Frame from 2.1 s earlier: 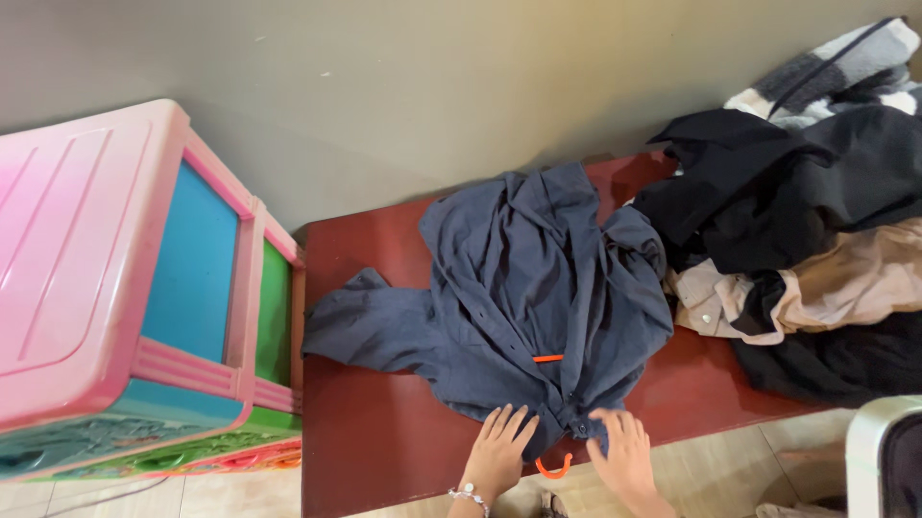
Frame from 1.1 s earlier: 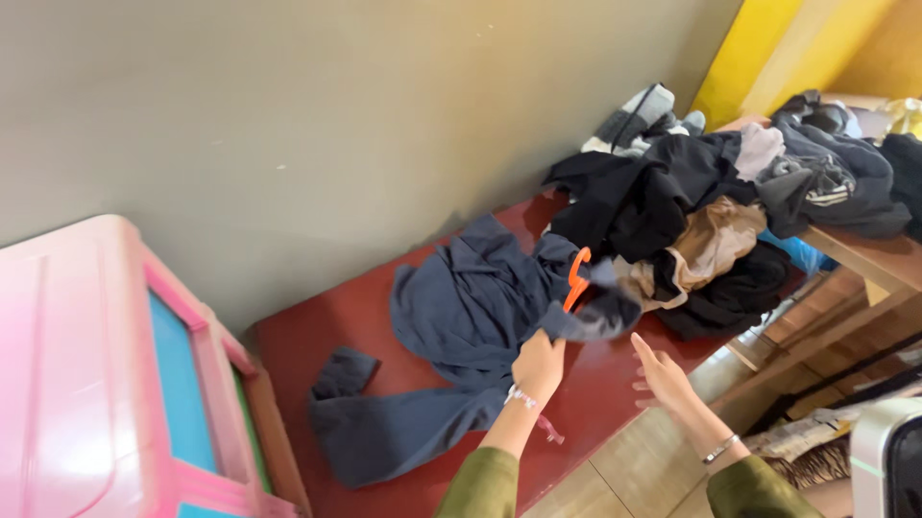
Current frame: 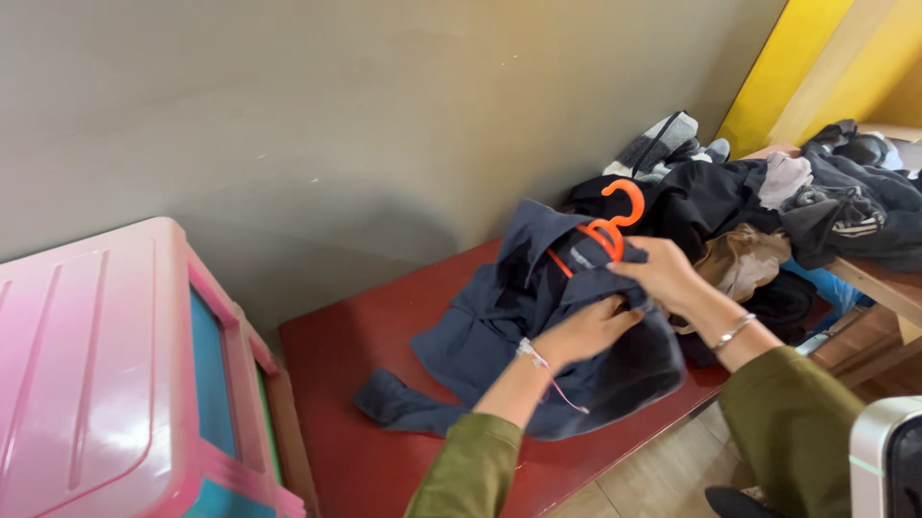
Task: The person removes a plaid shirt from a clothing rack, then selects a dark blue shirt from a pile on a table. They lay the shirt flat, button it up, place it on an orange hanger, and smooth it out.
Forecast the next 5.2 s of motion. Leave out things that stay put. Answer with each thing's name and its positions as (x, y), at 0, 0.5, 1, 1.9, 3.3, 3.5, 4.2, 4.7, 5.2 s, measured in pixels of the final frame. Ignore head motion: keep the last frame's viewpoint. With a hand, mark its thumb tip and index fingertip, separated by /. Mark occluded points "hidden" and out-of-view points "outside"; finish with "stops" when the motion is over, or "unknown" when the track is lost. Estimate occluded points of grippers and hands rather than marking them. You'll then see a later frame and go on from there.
dark blue shirt: (547, 324) (647, 273) (667, 263) (656, 283) (547, 332) (538, 338) (546, 323) (554, 338) (562, 339)
orange plastic hanger: (606, 233) (701, 141) (660, 112) (623, 124) (482, 231) (483, 247) (495, 243) stops
left hand: (627, 311)/(623, 311) (605, 175)/(576, 168) (588, 144)/(555, 181) (565, 224)/(521, 239) (442, 285)/(432, 291) (445, 295)/(434, 292) (512, 333)/(489, 316) (545, 444)/(523, 455) (557, 448)/(539, 451)
right hand: (608, 265)/(613, 248) (713, 170)/(707, 143) (724, 170)/(728, 149) (677, 166)/(693, 153) (528, 244)/(533, 237) (525, 258)/(529, 251) (545, 292)/(554, 263) (637, 385)/(651, 365) (681, 394)/(682, 388)

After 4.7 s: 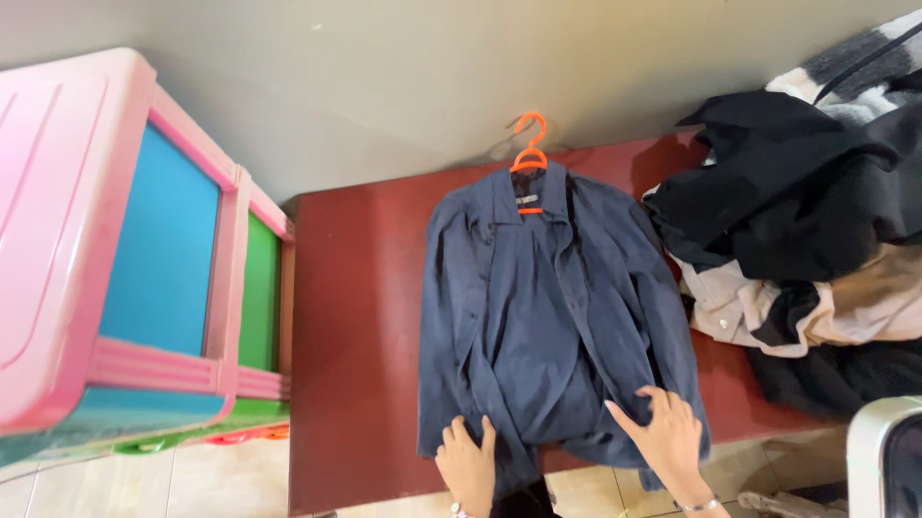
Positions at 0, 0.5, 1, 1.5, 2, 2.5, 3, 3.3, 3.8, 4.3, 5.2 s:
dark blue shirt: (547, 317) (553, 324) (559, 376) (607, 479) (617, 453) (555, 426) (558, 382) (560, 368) (552, 341) (548, 327) (550, 329)
left hand: (485, 419)/(460, 418) (489, 433)/(476, 422) (464, 486)/(465, 468) (358, 494)/(381, 464) (327, 509)/(354, 469) outside outside (549, 468)/(541, 449) (531, 302)/(526, 292) (521, 268)/(506, 254) (523, 262)/(517, 257)
right hand: (613, 408)/(642, 393) (659, 439)/(666, 429) (689, 463)/(675, 449) outside/(902, 423) outside outside/(719, 511) outside (592, 464)/(607, 455) (576, 302)/(579, 295) (544, 277)/(568, 273) (543, 275)/(562, 274)

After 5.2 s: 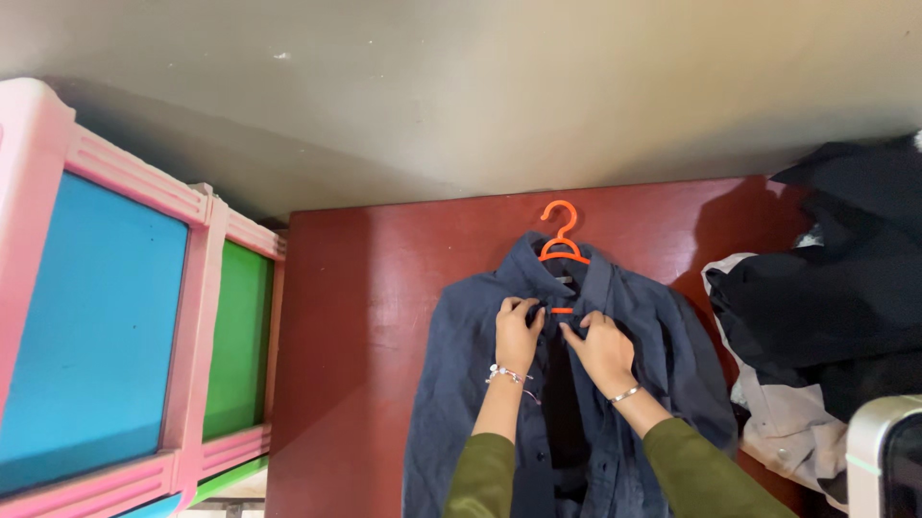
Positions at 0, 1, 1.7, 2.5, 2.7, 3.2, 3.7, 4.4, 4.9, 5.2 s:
left hand: (541, 310)/(536, 301) (549, 311)/(545, 308) (564, 315)/(561, 315) (568, 315)/(566, 315) (568, 312)/(566, 312) (569, 310)/(567, 310) (570, 314)/(570, 312) stops
right hand: (564, 327)/(586, 327) (573, 315)/(583, 311) (580, 325)/(582, 322) (578, 326)/(583, 314) (578, 325)/(581, 313) (588, 327)/(588, 319) (588, 323)/(588, 315) (584, 327)/(584, 318) (589, 319)/(585, 317) (581, 321)/(583, 316)

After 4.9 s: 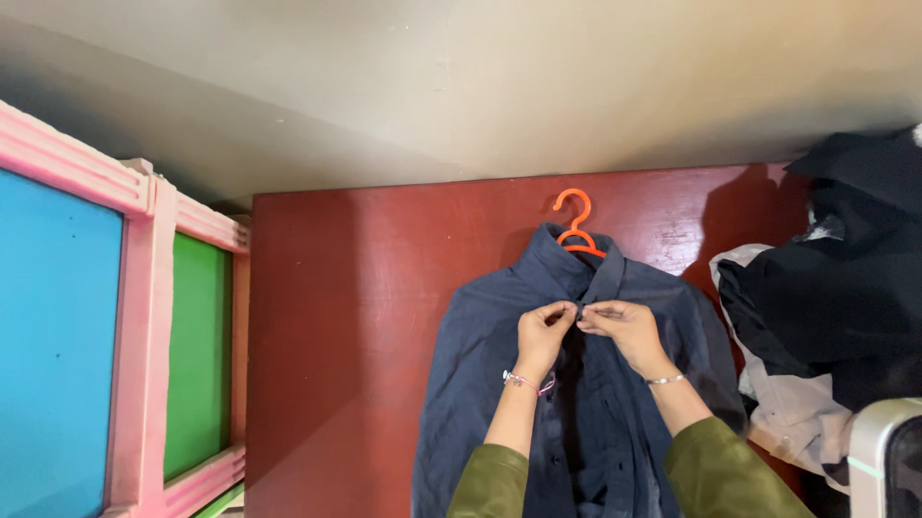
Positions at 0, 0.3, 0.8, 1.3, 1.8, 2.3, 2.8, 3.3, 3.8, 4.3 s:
dark blue shirt: (579, 388) (578, 389) (575, 389) (575, 391) (577, 393) (577, 389) (575, 389) (574, 393) (580, 416) (583, 435)
left hand: (574, 308)/(575, 308) (580, 306)/(577, 309) (568, 300)/(564, 304) (564, 306)/(563, 304) (570, 305)/(565, 308) (565, 306)/(563, 309) (566, 312)/(563, 309) (562, 375)/(547, 361) (563, 456)/(540, 441) outside
right hand: (592, 312)/(586, 309) (584, 314)/(585, 309) (575, 315)/(579, 304) (578, 318)/(581, 311) (578, 320)/(582, 310) (579, 324)/(585, 314) (579, 317)/(580, 313) (592, 357)/(596, 353) (595, 465)/(622, 450) outside

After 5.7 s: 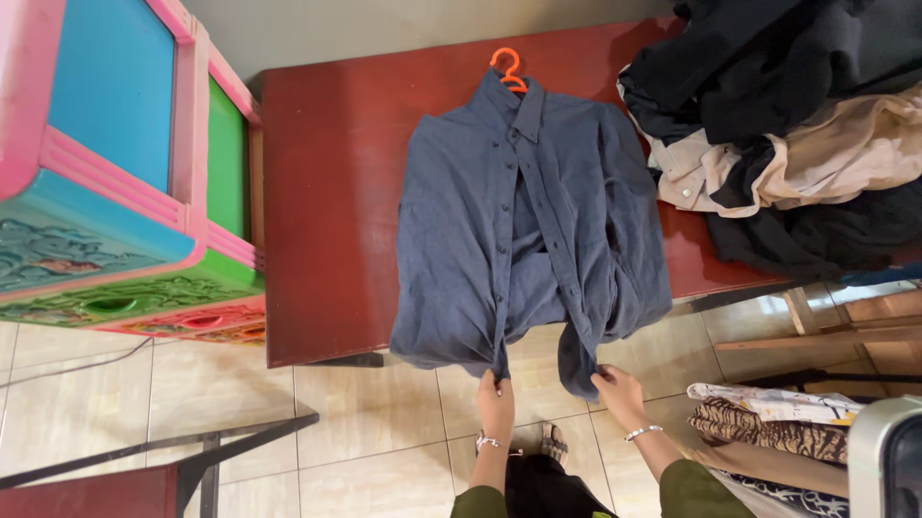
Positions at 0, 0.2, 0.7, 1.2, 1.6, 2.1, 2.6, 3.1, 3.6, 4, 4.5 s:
left hand: (505, 380)/(500, 370) (508, 387)/(506, 378) (553, 393)/(543, 389) (548, 401)/(544, 388) (553, 396)/(551, 395) (559, 393)/(551, 389) (567, 389)/(561, 386) (565, 385)/(562, 381) (569, 382)/(559, 382) (554, 375)/(552, 375) (554, 381)/(548, 384)
right hand: (592, 374)/(595, 368) (582, 385)/(577, 380) (569, 390)/(557, 386) (552, 390)/(559, 395) (561, 392)/(567, 399) (575, 386)/(579, 388) (574, 380)/(570, 388) (581, 380)/(572, 384) (573, 388)/(574, 382) (570, 390)/(571, 384) (573, 370)/(567, 368)

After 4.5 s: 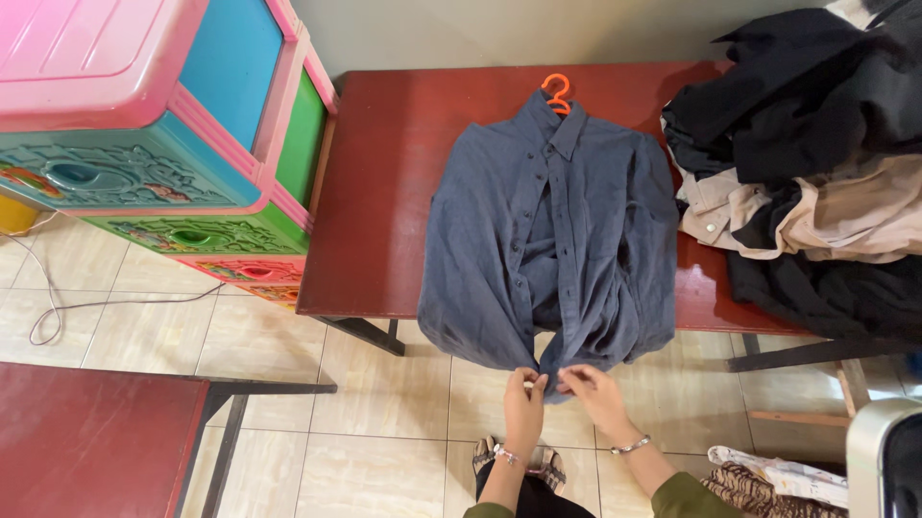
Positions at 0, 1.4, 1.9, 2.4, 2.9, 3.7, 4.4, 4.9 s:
left hand: (544, 376)/(538, 379) (550, 335)/(544, 335) (544, 338)/(541, 336) (544, 335)/(539, 335) (543, 333)/(542, 336) (538, 340)/(547, 338) (542, 336)/(541, 335) (542, 335)/(540, 333)
right hand: (565, 371)/(562, 370) (562, 352)/(567, 352) (567, 356)/(560, 356) (549, 350)/(557, 346) (545, 345)/(555, 343) (541, 347)/(557, 341) (560, 352)/(561, 351) (563, 356)/(561, 356)

